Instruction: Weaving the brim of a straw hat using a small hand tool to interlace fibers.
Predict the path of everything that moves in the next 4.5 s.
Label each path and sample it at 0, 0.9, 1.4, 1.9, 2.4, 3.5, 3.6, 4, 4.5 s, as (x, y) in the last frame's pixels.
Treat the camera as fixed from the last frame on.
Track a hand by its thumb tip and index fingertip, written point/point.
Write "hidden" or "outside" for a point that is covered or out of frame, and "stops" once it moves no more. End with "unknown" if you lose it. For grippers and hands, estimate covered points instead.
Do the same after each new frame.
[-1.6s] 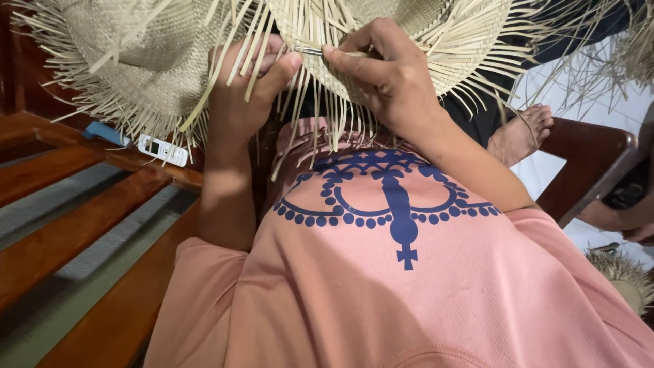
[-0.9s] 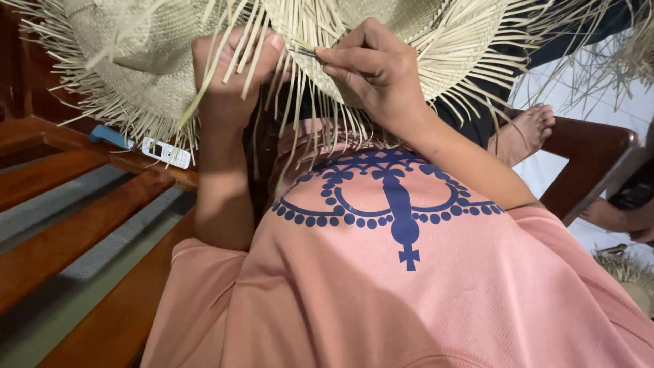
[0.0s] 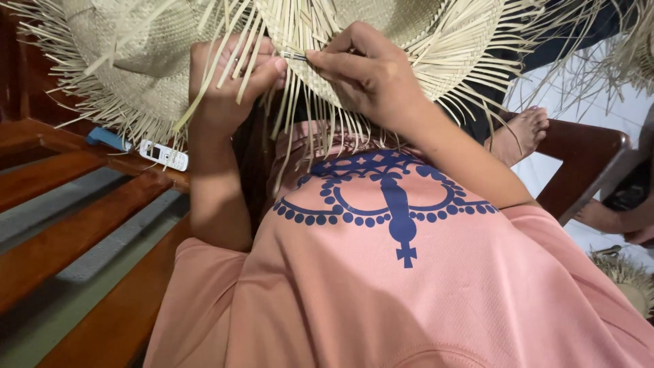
fringed straw hat: (388, 18) (385, 3) outside (387, 3) (387, 3) (383, 10) (386, 9) (390, 10) (395, 9)
wooden-handled weaving tool: (304, 58) (313, 54) (318, 46) (319, 52) (317, 55) (293, 53) (296, 49) (304, 46) (321, 50)
left hand: (286, 61)/(277, 60) (286, 51)/(257, 40) (278, 89)/(279, 92) (276, 51)/(273, 51) (278, 49)/(274, 42) (249, 46)/(263, 47) (264, 39)/(253, 42) (276, 42)/(275, 55) (294, 47)/(295, 39)
right hand: (319, 71)/(308, 56) (321, 72)/(310, 43) (327, 65)/(319, 38) (329, 70)/(321, 42) (327, 73)/(316, 45) (310, 75)/(298, 51) (310, 73)/(298, 49) (318, 64)/(305, 36) (340, 64)/(325, 41)

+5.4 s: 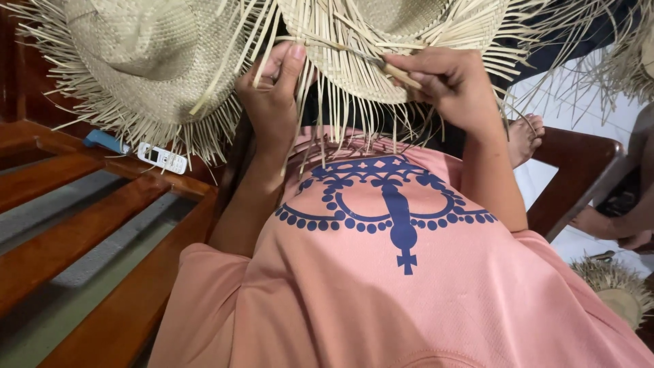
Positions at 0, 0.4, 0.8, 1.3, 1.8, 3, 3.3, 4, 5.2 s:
fringed straw hat: (396, 22) (398, 24) (397, 24) (398, 23) (404, 24) (375, 47) (376, 42) (379, 39) (372, 41)
wooden-handled weaving tool: (390, 68) (420, 79) (420, 74) (417, 77) (415, 78) (373, 52) (358, 77) (332, 57) (303, 65)
left hand: (299, 51)/(300, 45) (303, 52)/(307, 50) (302, 52)/(303, 45) (295, 47)/(291, 59) (307, 42)/(299, 38) (256, 39)/(261, 65) (260, 49)/(262, 46) (271, 64)/(253, 58) (266, 48)/(270, 68)
right hand: (410, 76)/(390, 62) (436, 81)/(423, 68) (439, 79)/(427, 63) (434, 81)/(420, 66) (433, 81)/(417, 70) (362, 73)/(370, 77) (336, 86)/(353, 96) (312, 77)/(334, 95) (326, 91)/(316, 66)

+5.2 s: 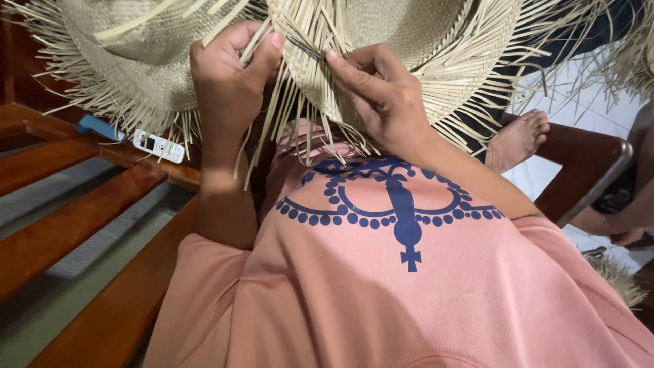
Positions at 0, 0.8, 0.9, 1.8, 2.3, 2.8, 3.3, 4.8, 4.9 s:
fringed straw hat: (393, 31) (394, 30) (395, 30) (395, 30) (394, 26) (395, 15) (396, 19) (402, 16) (402, 15)
left hand: (280, 35)/(282, 56) (280, 32)/(283, 63) (281, 32)/(284, 63) (282, 36)/(286, 42) (281, 33)/(283, 53) (267, 25)/(270, 30) (266, 27)/(272, 43) (248, 41)/(262, 40) (266, 38)/(275, 50)
right hand: (340, 82)/(332, 56) (341, 82)/(334, 58) (341, 82)/(335, 56) (337, 78)/(332, 55) (332, 75)/(326, 51) (327, 82)/(319, 58) (325, 82)/(320, 55) (317, 68)/(321, 51) (315, 68)/(319, 51)

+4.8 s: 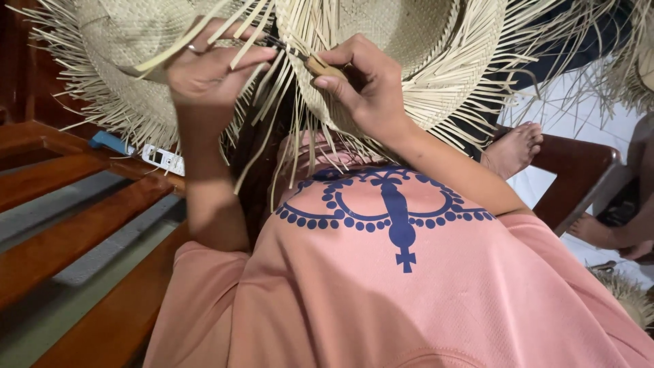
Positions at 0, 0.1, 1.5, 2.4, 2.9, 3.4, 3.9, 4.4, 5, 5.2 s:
wooden-handled weaving tool: (312, 63) (311, 64) (311, 69) (304, 64) (334, 86) (338, 91) (359, 67) (339, 52) (320, 65) (318, 66)
left hand: (250, 56)/(262, 54) (266, 52)/(274, 63) (268, 51)/(246, 24) (287, 53)/(284, 73) (277, 47)/(282, 75) (275, 48)/(278, 79) (278, 49)/(283, 79) (291, 59)/(290, 58) (291, 56)/(290, 78) (289, 60)/(290, 61)
right hand: (313, 79)/(317, 63) (312, 79)/(315, 64) (312, 82)/(316, 67) (314, 80)/(315, 62) (354, 99)/(337, 82) (355, 104)/(344, 83) (354, 86)/(350, 53) (307, 63)/(324, 71) (343, 90)/(330, 68) (342, 90)/(327, 68)

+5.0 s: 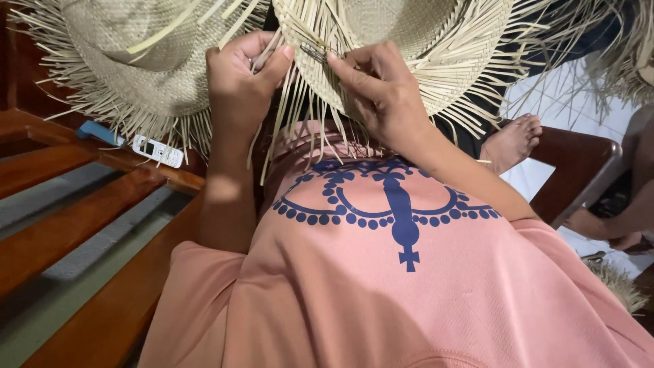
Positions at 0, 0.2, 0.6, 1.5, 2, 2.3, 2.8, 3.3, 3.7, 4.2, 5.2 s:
wooden-handled weaving tool: (321, 55) (319, 56) (317, 56) (314, 55) (313, 55) (313, 52) (313, 56) (312, 56) (308, 54) (304, 54) (291, 49)
left hand: (292, 45)/(291, 68) (290, 49)/(290, 50) (288, 47)/(293, 52) (287, 45)/(292, 60) (288, 50)/(291, 60) (289, 49)/(289, 57) (284, 42)/(285, 62) (286, 42)/(288, 59) (286, 45)/(286, 45) (285, 51)/(284, 50) (283, 46)/(282, 49)
right hand: (344, 82)/(332, 57) (343, 81)/(329, 58) (340, 81)/(325, 58) (338, 83)/(322, 58) (336, 80)/(323, 60) (334, 76)/(324, 57) (331, 81)/(322, 61) (334, 78)/(323, 61) (329, 75)/(317, 57) (323, 79)/(312, 57) (311, 72)/(304, 54)

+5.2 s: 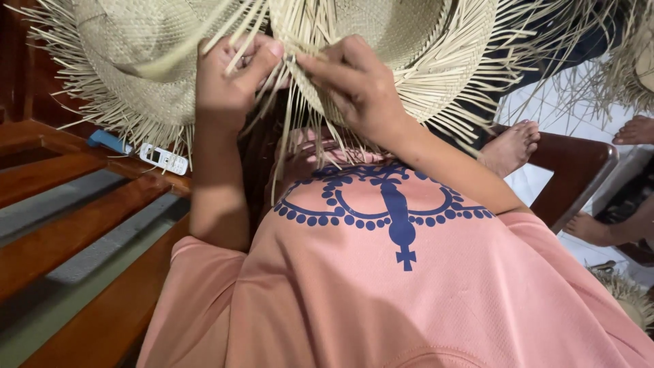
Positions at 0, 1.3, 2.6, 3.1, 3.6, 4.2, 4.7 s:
wooden-handled weaving tool: (291, 58) (311, 65) (307, 63) (326, 76) (346, 91) (345, 85) (373, 59)
left hand: (284, 55)/(283, 58) (269, 43)/(268, 42) (284, 61)/(274, 90) (285, 51)/(291, 73) (279, 49)/(289, 60) (287, 52)/(282, 85) (290, 55)/(288, 87)
right hand: (310, 80)/(303, 63) (319, 80)/(317, 65) (321, 76)/(318, 52) (343, 94)/(324, 66) (367, 102)/(344, 82) (350, 104)/(341, 82) (341, 68)/(349, 79)

